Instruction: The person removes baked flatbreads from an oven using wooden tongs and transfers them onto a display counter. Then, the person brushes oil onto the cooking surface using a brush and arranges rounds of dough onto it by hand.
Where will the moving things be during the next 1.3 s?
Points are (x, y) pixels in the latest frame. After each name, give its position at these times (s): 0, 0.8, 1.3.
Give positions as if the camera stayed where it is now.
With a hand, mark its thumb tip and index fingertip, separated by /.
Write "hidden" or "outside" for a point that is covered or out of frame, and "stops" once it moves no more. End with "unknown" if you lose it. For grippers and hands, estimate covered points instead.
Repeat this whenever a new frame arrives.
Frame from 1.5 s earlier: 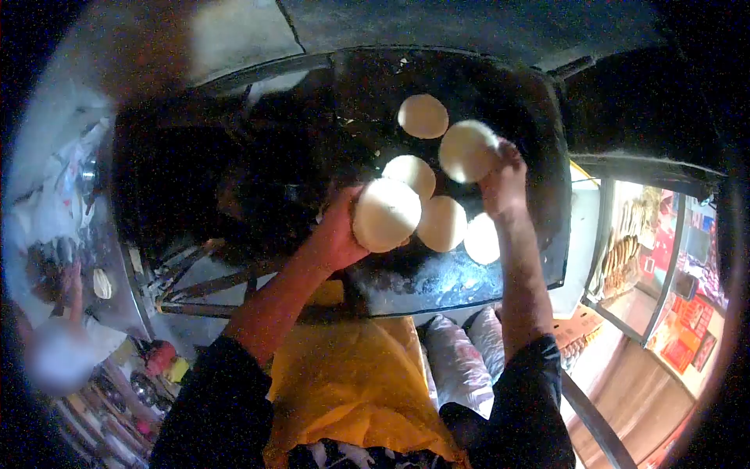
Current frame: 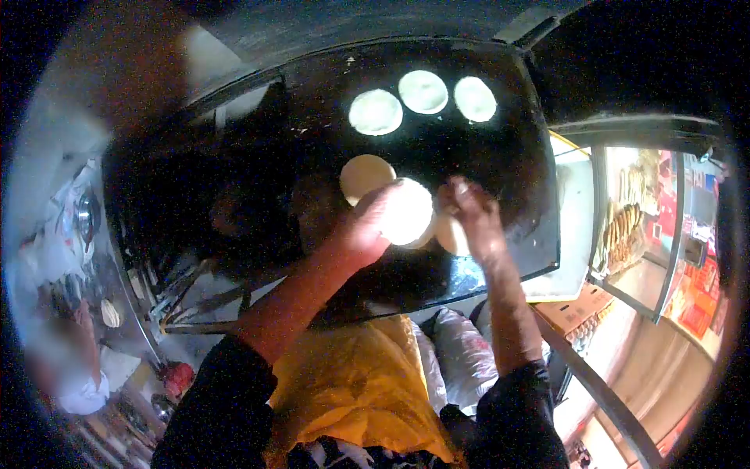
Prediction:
round of dough: (404, 211) (500, 142) (498, 135)
left hand: (396, 186)/(414, 188) (391, 160)/(376, 119) (364, 160)/(362, 116)
right hand: (464, 188)/(456, 180) (479, 172)/(500, 145) (453, 246)/(476, 214)

